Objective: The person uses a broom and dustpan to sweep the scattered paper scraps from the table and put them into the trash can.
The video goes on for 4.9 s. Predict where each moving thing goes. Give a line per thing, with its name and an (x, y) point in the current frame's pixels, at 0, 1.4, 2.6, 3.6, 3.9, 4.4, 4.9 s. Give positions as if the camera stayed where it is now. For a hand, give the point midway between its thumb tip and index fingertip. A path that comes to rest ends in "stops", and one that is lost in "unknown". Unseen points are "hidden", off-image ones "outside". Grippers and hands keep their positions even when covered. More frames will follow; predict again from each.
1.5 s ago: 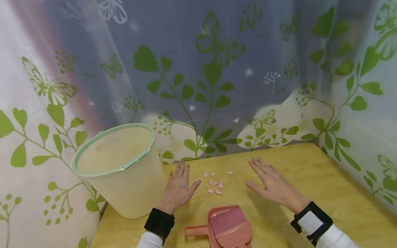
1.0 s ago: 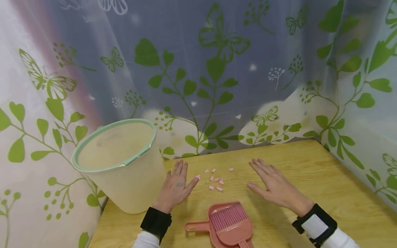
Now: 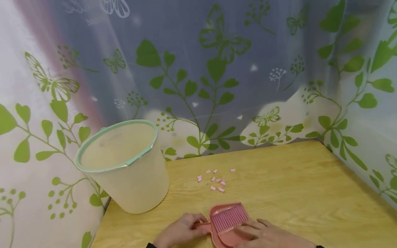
pink dustpan: (222, 227) (223, 221) stops
small pink hand brush: (232, 222) (248, 183) (255, 185) (234, 167) (231, 176) (246, 175) (249, 174)
pink paper scrap: (233, 170) (233, 170) (233, 170) (215, 234) stops
right hand: (240, 243) (250, 179) (252, 187) (233, 168) (232, 174) (245, 174) (248, 171)

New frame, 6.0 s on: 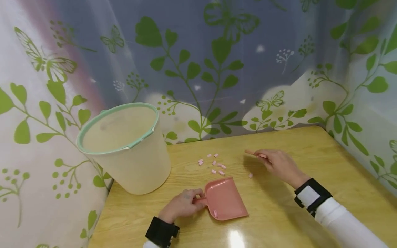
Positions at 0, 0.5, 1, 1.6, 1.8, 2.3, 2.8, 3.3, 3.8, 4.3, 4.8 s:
small pink hand brush: (255, 156) (247, 174) (242, 191) (234, 164) (232, 164) (245, 165) (249, 175) (258, 177) (252, 171) (237, 193) (221, 154)
pink paper scrap: (251, 175) (241, 189) (229, 205) (218, 213) stops
pink paper scrap: hidden hidden hidden hidden hidden (236, 171) (241, 183) (243, 188) (243, 188) (212, 200) (212, 200)
right hand: (253, 157) (247, 174) (238, 177) (239, 163) (239, 163) (250, 163) (251, 170) (257, 170) (251, 173) (233, 177) (227, 153)

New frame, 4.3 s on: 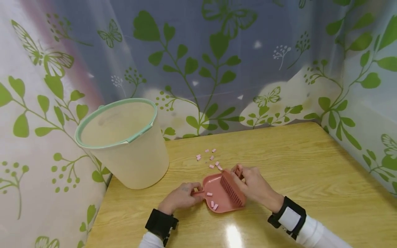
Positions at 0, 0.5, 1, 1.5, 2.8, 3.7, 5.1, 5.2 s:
small pink hand brush: (234, 187) (219, 149) (232, 155) (236, 162) (257, 160) (226, 191) (243, 165) (245, 163)
pink paper scrap: hidden hidden (226, 168) hidden (240, 177) (211, 199) stops
pink paper scrap: hidden hidden hidden hidden (218, 167) (218, 167) (234, 164) (235, 164)
right hand: (230, 172) (225, 148) (238, 152) (243, 157) (253, 162) (226, 177) (244, 163) (247, 160)

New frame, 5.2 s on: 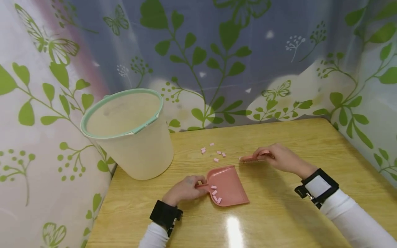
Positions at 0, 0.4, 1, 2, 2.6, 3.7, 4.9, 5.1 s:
pink dustpan: (225, 187) (225, 186) (225, 186) (225, 186) (214, 187) (176, 189) (157, 146) (148, 134)
small pink hand brush: (251, 158) (250, 159) (257, 174) (247, 182) (222, 188) (260, 180) stops
pink paper scrap: (241, 159) (241, 163) (247, 181) (242, 187) hidden hidden hidden hidden
left hand: (209, 186) (208, 186) (208, 186) (208, 186) (205, 186) (160, 191) (131, 151) (122, 141)
right hand: (253, 156) (252, 156) (260, 170) (245, 171) (216, 173) (261, 167) stops

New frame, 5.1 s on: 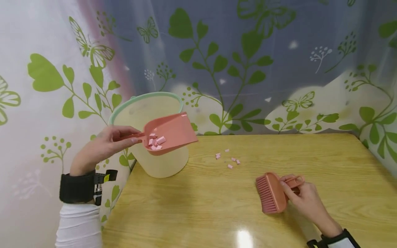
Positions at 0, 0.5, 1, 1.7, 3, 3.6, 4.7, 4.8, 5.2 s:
pink dustpan: (167, 134) (151, 112) (146, 111) (143, 115) (163, 105) (198, 138) (234, 193) stops
small pink hand brush: (273, 192) (274, 193) (274, 194) (274, 194) (272, 195) (274, 195) (256, 157) (248, 158) (259, 164)
pink paper scrap: (238, 162) (238, 162) (238, 162) (238, 162) (238, 162) (238, 162) (238, 162) (240, 164) (248, 171)
left hand: (144, 138) (133, 119) (136, 117) (134, 121) (148, 118) (179, 149) (217, 188) stops
right hand: (276, 178) (276, 179) (277, 180) (277, 181) (276, 183) (279, 184) (260, 158) (253, 159) (260, 162)

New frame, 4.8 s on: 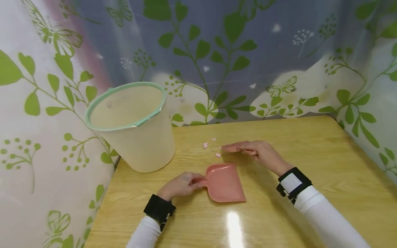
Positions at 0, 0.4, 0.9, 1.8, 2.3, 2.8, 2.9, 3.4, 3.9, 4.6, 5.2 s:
small pink hand brush: (235, 147) (246, 153) (253, 162) (238, 175) (225, 153) (247, 153) (240, 150) (240, 159) (252, 154) (249, 151) (259, 156)
pink paper scrap: (228, 153) (236, 159) (247, 168) (225, 188) (222, 191) (222, 190) (222, 192) (222, 193) (222, 193) (221, 188) (222, 186)
pink paper scrap: (218, 155) (218, 155) (218, 155) (218, 155) (218, 155) (218, 155) (218, 155) (233, 152) (245, 150) (245, 156) (247, 169)
right hand: (241, 148) (247, 150) (255, 156) (239, 156) (227, 156) (250, 153) (246, 151) (247, 154) (252, 153) (249, 151) (254, 157)

